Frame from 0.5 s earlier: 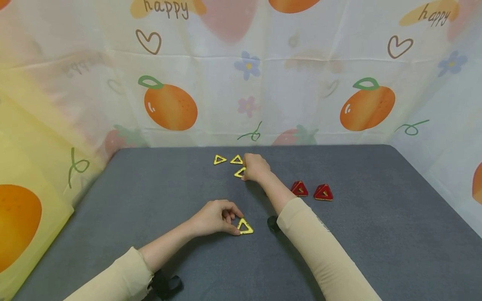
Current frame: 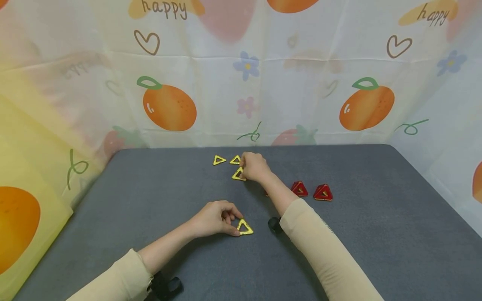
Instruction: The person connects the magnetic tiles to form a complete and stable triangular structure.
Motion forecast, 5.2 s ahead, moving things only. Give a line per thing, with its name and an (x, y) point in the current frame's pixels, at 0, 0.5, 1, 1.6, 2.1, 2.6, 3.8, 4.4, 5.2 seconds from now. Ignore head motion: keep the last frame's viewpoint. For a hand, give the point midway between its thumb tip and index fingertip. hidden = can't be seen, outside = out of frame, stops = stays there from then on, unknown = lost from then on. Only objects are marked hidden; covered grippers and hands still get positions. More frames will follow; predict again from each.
yellow and red triangular magnetic tile: (239, 175) (243, 181) (250, 208) (250, 220) stops
left hand: (237, 226) (236, 226) (236, 227) (236, 228) (236, 228) (236, 227) (235, 227) (229, 184) (233, 154)
right hand: (236, 172) (240, 177) (247, 203) (249, 215) (246, 220) (242, 224) stops

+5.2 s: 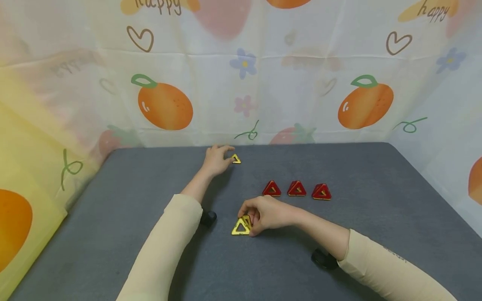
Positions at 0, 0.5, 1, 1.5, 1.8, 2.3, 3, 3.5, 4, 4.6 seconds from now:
yellow and red triangular magnetic tile: (235, 160) (235, 160) (235, 160) (233, 161) (232, 161) (233, 161) (227, 190) (230, 214) (233, 222) (233, 222)
left hand: (230, 153) (230, 153) (231, 157) (230, 159) (230, 157) (232, 158) (225, 188) (228, 215) (230, 221) (230, 223)

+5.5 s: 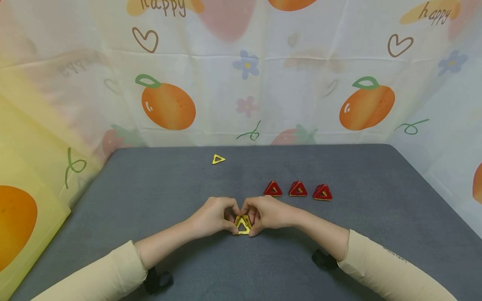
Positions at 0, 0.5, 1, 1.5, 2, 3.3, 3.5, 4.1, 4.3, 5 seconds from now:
left hand: (234, 224) (236, 225) (237, 226) (237, 224) (222, 193) (210, 155) (211, 155) (212, 159) (212, 160) (223, 163)

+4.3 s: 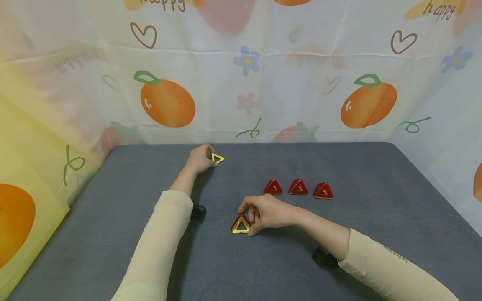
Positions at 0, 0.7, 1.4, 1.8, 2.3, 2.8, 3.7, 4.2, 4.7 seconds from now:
yellow and red triangular magnetic tile: (217, 159) (224, 162) (228, 164) (234, 176) (243, 203) (241, 224) stops
left hand: (212, 158) (223, 161) (226, 165) (233, 178) (237, 200) (239, 220) (238, 220) (235, 222) (235, 223)

